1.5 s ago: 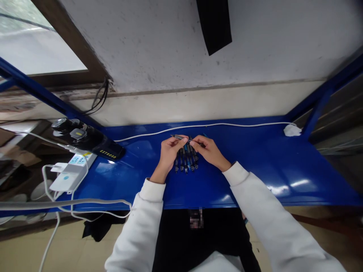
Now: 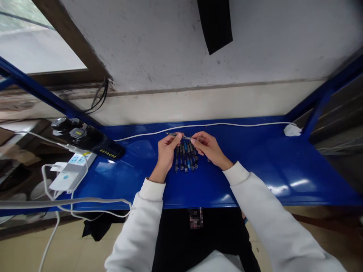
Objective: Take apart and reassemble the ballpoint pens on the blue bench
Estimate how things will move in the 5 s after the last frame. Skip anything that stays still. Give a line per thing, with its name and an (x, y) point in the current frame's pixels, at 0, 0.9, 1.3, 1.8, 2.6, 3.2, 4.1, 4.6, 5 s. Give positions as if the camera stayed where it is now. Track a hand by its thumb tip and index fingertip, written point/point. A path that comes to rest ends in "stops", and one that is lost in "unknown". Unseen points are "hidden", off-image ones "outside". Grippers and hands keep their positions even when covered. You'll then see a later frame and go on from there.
blue ballpoint pen: (183, 137) (184, 136) (183, 136) (186, 138) (184, 137) (185, 138) (186, 140) (187, 139) (191, 137)
left hand: (183, 135)/(182, 137) (183, 135)/(182, 138) (182, 135)/(182, 140) (184, 136)/(185, 137) (172, 130)/(177, 133) (180, 133)/(184, 134) (190, 141)/(190, 141) (192, 141)/(193, 141) (188, 137)/(188, 138)
right hand: (192, 139)/(193, 140) (193, 138)/(195, 143) (193, 138)/(194, 141) (193, 137)/(193, 147) (192, 141)/(192, 143) (191, 141)/(191, 147) (192, 142)/(192, 152) (193, 139)/(194, 150) (193, 140)/(195, 143)

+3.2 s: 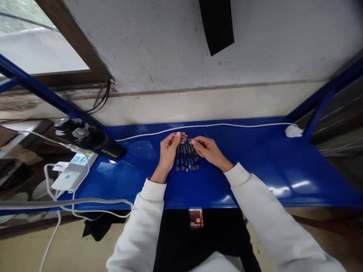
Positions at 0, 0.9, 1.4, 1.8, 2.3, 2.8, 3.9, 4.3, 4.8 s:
blue ballpoint pen: (187, 138) (188, 140) (189, 138) (193, 137) (210, 133) (222, 136) (226, 133) (226, 135) (226, 129)
left hand: (182, 134)/(185, 135) (192, 141)/(191, 141) (193, 142)/(194, 141) (189, 138)/(189, 139) (176, 131)/(181, 134) (178, 133)/(181, 138) (180, 145)/(178, 147) (179, 146)/(180, 144) (179, 147)/(182, 145)
right hand: (192, 141)/(192, 147) (193, 142)/(194, 152) (195, 140)/(195, 151) (194, 141)/(196, 144) (219, 120)/(216, 128) (236, 125)/(232, 138) (244, 122)/(236, 134) (240, 123)/(236, 137) (239, 120)/(229, 127)

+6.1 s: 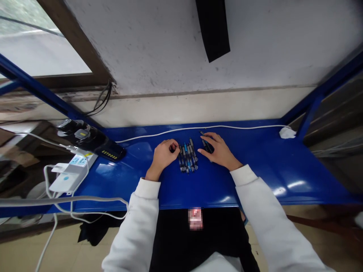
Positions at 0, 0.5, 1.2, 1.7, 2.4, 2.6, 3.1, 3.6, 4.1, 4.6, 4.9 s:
blue ballpoint pen: (181, 159) (183, 153) (191, 143) (189, 146) (191, 147) (190, 149) (191, 146) (191, 145) (189, 146) stops
left hand: (177, 148)/(178, 148) (177, 141)/(175, 141) (185, 142)/(183, 144) (183, 140)/(177, 155) (185, 142)/(181, 154) (187, 144)/(181, 155) (188, 146)/(186, 145) (189, 145)/(187, 145) (185, 140)/(182, 152) stops
right hand: (199, 150)/(199, 138) (204, 148)/(201, 147) (201, 142)/(202, 152) (198, 146)/(197, 154) (199, 145)/(198, 154) (198, 146)/(198, 158) (198, 147)/(199, 153) (197, 148)/(199, 147) (196, 148)/(194, 147) (197, 147)/(196, 156) (194, 153)/(194, 151)

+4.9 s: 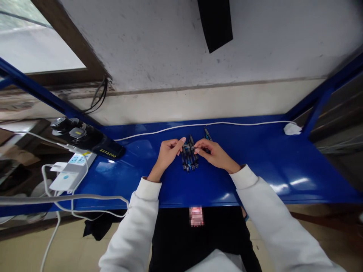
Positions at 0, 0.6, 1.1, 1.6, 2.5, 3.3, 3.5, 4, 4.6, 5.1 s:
blue ballpoint pen: (189, 147) (190, 144) (189, 144) (187, 143) (170, 135) (176, 139) (177, 139) (179, 140) stops
left hand: (186, 138)/(181, 153) (188, 140)/(184, 152) (187, 140)/(184, 152) (186, 138)/(183, 151) (164, 129)/(167, 145) (175, 133)/(173, 146) (176, 134)/(173, 147) (178, 135)/(174, 147) (179, 135)/(175, 144) (179, 135)/(177, 140)
right hand: (194, 151)/(194, 149) (197, 147)/(193, 145) (196, 148)/(194, 144) (199, 145)/(196, 144) (202, 142)/(200, 142) (201, 143)/(197, 143) (201, 143)/(196, 143) stops

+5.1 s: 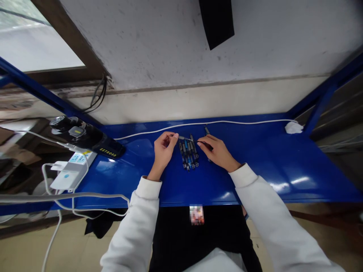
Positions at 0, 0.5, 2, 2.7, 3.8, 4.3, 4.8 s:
blue ballpoint pen: (181, 138) (183, 140) (187, 142) (184, 138) (192, 142) stops
left hand: (179, 134)/(177, 139) (182, 137)/(182, 137) (190, 142)/(190, 144) (184, 139)/(185, 140) (192, 144)/(192, 144) (194, 147)/(194, 145) (193, 147)/(193, 146)
right hand: (199, 144)/(197, 143) (199, 144)/(196, 143) (201, 142)/(198, 141) (203, 138)/(202, 137) (199, 145)/(194, 142) (197, 147)/(194, 147) (197, 147)/(195, 147)

